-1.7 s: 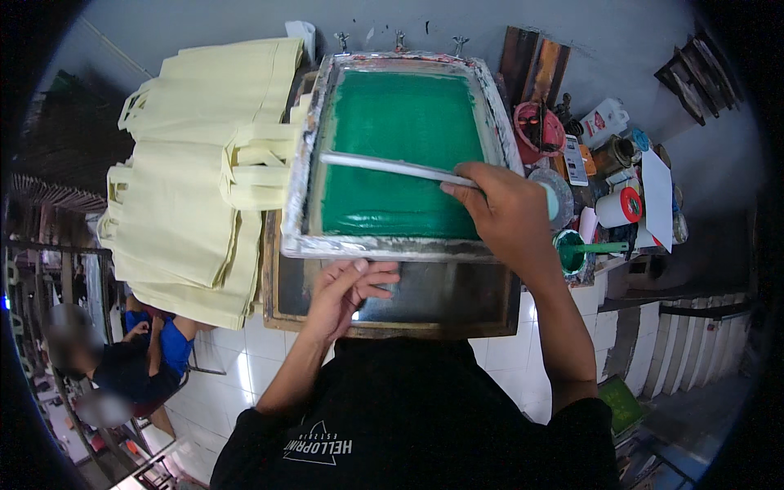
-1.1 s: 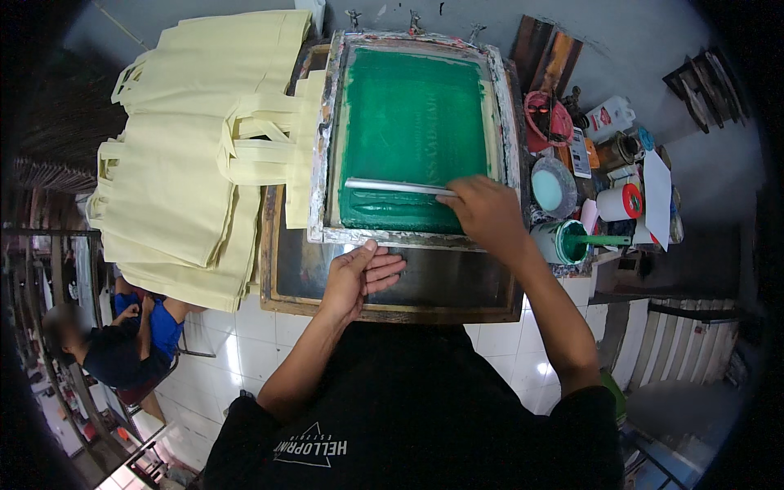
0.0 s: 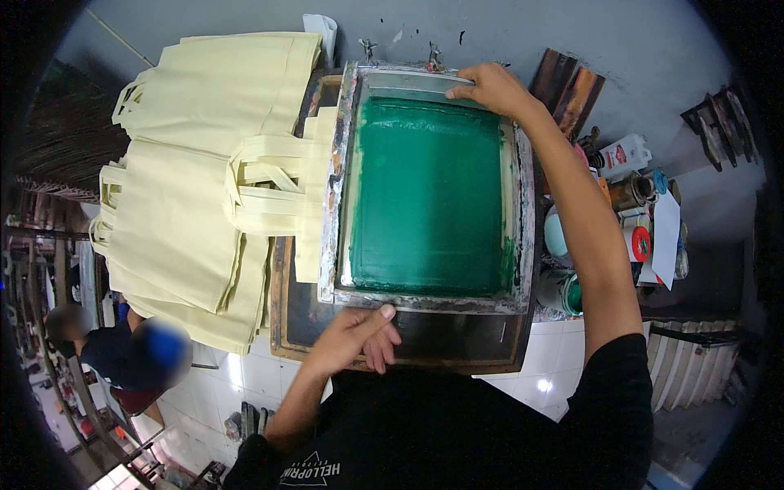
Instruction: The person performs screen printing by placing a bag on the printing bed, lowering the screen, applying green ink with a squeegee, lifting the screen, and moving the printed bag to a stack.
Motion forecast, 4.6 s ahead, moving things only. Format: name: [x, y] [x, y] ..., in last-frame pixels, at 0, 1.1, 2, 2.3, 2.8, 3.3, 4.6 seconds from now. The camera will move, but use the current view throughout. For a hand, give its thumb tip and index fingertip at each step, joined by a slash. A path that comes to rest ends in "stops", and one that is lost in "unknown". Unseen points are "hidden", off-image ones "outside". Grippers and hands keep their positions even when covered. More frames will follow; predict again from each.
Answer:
screen printing frame with green mesh: [429, 190] [429, 190] [433, 163] [474, 43] [472, 15] [471, 16] [446, 3]
metal squeegee: [423, 85] [420, 216] [462, 130] hidden hidden hidden hidden
pale yellow tote bag: [318, 165] [318, 165] [318, 165] [422, 173] [404, 173] [169, 241] [185, 415]
pale yellow tote bag: hidden hidden [412, 256] [412, 256] [412, 256] [412, 256] [423, 184]
left hand: [391, 307]/[392, 340] [389, 217]/[381, 205] [313, 231]/[258, 170] [335, 204]/[302, 171] [273, 139]/[266, 142] [242, 142]/[227, 117] [480, 133]/[488, 112]
right hand: [446, 97]/[457, 84] [434, 229]/[471, 216] [537, 176]/[563, 155] outside outside unknown

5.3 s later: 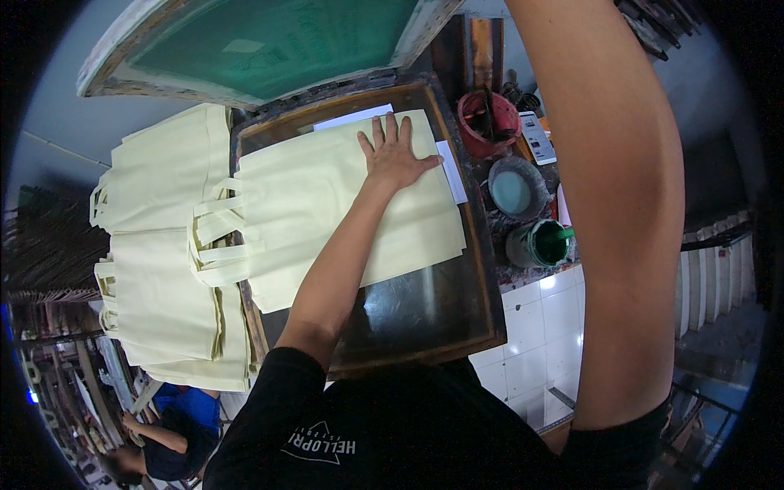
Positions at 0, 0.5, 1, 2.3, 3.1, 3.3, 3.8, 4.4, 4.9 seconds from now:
screen printing frame with green mesh: [276, 40] [273, 43] [275, 48] [357, 194] [347, 198] [347, 198] [347, 198] [347, 198] [292, 73]
metal squeegee: hidden hidden hidden [338, 206] [312, 121] [319, 136] [335, 224] [357, 282] [239, 44]
pale yellow tote bag: [349, 196] [347, 199] [343, 196] [251, 207] [251, 207] [251, 207] [251, 207] [251, 207] [344, 192]
left hand: [442, 160]/[406, 118] [444, 161]/[401, 119] [446, 153]/[399, 105] [364, 317]/[371, 320] [289, 134]/[277, 115] [293, 146]/[285, 138] [307, 236]/[300, 225] [324, 318]/[274, 285] [273, 244]/[241, 217]
right hand: outside outside outside [373, 202]/[384, 190] [331, 130]/[357, 105] [335, 144]/[363, 119] [357, 231]/[387, 206] [398, 289]/[397, 276] [315, 12]/[365, 7]

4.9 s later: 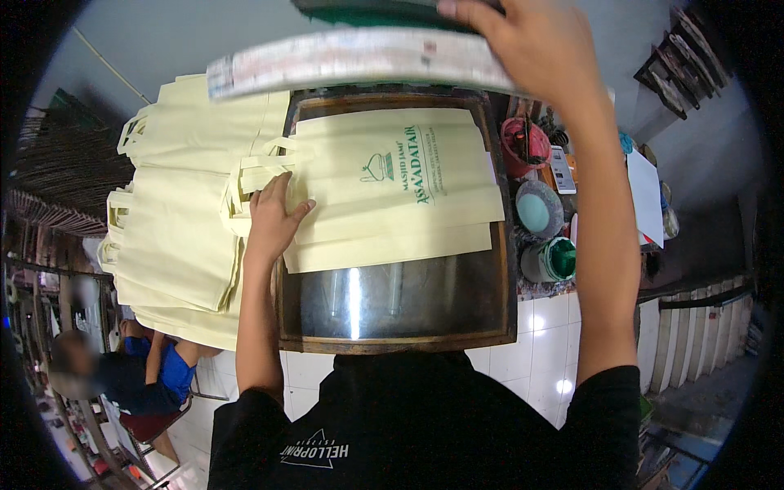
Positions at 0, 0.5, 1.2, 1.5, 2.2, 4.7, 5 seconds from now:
screen printing frame with green mesh: [386, 55] [407, 30] [414, 29] [414, 31] [382, 24] [367, 31] [392, 39]
pale yellow tote bag: [394, 175] [389, 173] [169, 283] [160, 273] [151, 334] stops
pale yellow tote bag: [392, 249] [392, 249] [392, 249] [392, 249] [386, 190] [393, 184] [294, 174]
left hand: [316, 207]/[288, 176] [301, 185]/[288, 185] [60, 204]/[63, 201] [74, 234]/[68, 223] [442, 147]/[440, 127] [481, 167]/[446, 124] [484, 131]/[446, 99]
right hand: [460, 12]/[484, 23] outside outside outside outside outside outside

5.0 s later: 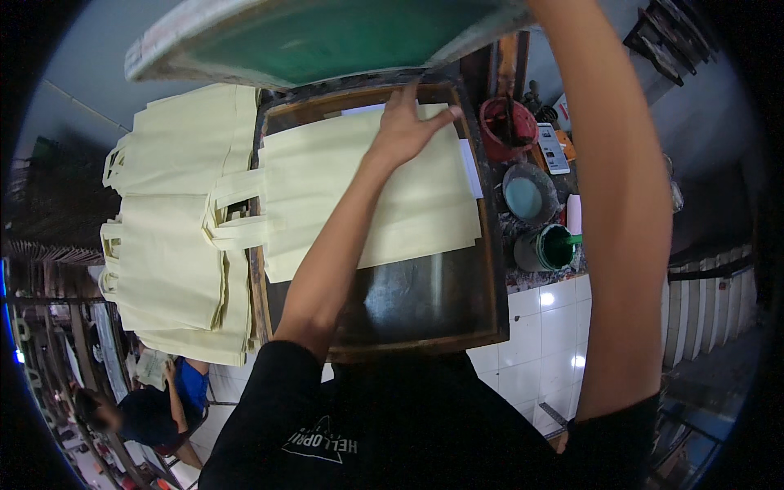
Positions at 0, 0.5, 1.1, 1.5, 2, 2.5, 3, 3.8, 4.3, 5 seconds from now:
screen printing frame with green mesh: [331, 37] [370, 179] [370, 179] [372, 184] [364, 182] [364, 182] [364, 182] [332, 50] [343, 22] [341, 22]
metal squeegee: hidden [359, 240] [362, 240] [353, 101] [352, 109] [357, 165] [371, 264] hidden hidden hidden
pale yellow tote bag: [365, 184] [365, 184] [365, 184] [365, 184] [365, 184] [365, 184] [365, 184] [363, 184] [355, 186] [162, 257]
left hand: [454, 119]/[412, 88] [374, 291]/[383, 297] [376, 298]/[384, 303] [364, 302]/[384, 297] [332, 144]/[326, 127] [331, 172]/[325, 165] [340, 283]/[330, 263] [285, 226]/[259, 198] [266, 208]/[255, 203] [119, 230]/[104, 223]
right hand: outside [389, 242]/[392, 228] [396, 239]/[400, 228] [371, 105]/[376, 94] [362, 116]/[393, 101] [372, 175]/[404, 157] [405, 267]/[419, 256] outside outside outside

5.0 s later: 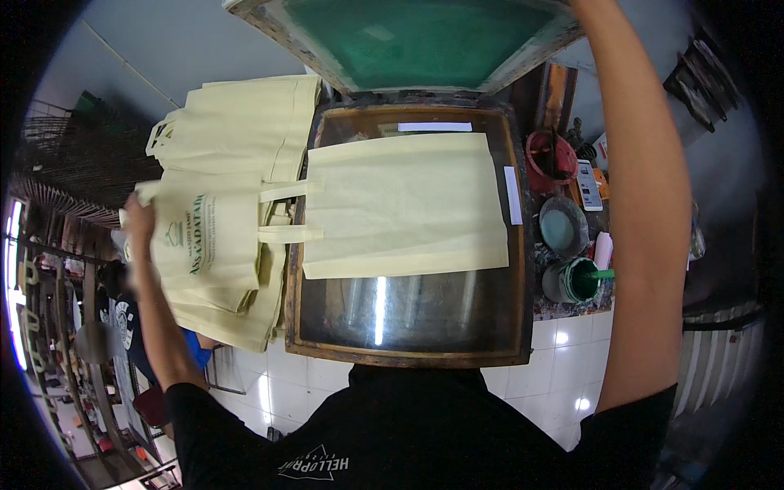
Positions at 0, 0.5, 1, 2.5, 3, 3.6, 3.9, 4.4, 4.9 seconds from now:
screen printing frame with green mesh: [410, 39] [402, 40] [392, 40] [416, 190] [422, 191] [423, 196] [418, 195] [397, 80] [415, 33]
metal squeegee: hidden hidden hidden [407, 235] [416, 281] [407, 148] [404, 111] hidden hidden
pale yellow tote bag: [404, 205] [414, 206] [422, 199] [306, 192] [306, 192] [306, 192] [306, 192] [306, 192] [408, 199]
left hand: [156, 199]/[141, 189] [493, 176]/[463, 141] [503, 182]/[473, 138] [405, 291]/[414, 303] [410, 302]/[413, 313] [408, 311]/[411, 314] [396, 298]/[412, 301] [324, 154]/[345, 162] [282, 216]/[291, 227]
right hand: outside outside outside [454, 247]/[458, 232] [458, 286]/[459, 274] [433, 156]/[441, 147] [439, 112]/[444, 107] [488, 11]/[500, 13] outside

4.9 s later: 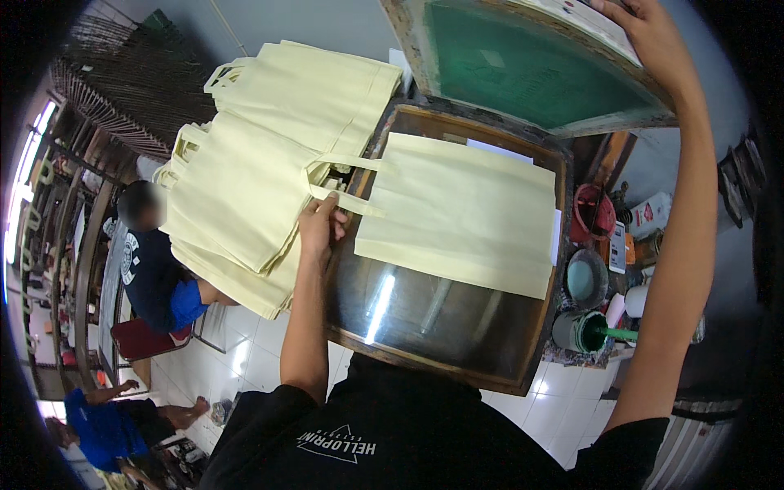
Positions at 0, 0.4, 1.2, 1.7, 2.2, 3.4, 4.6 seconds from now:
screen printing frame with green mesh: [533, 67] [531, 65] [541, 70] [541, 74] [553, 86] [472, 212] [472, 212]
metal squeegee: hidden hidden hidden hidden hidden [476, 136] [445, 281]
pale yellow tote bag: [459, 212] [449, 212] [462, 215] [465, 214] [468, 213] [390, 143] [390, 143]
left hand: [333, 192]/[337, 205] [316, 178]/[318, 185] [542, 224]/[532, 180] unknown
right hand: [598, 6]/[610, 20] outside/[610, 14] outside outside [595, 13]/[595, 14] [489, 152]/[518, 153] [469, 293]/[492, 297]

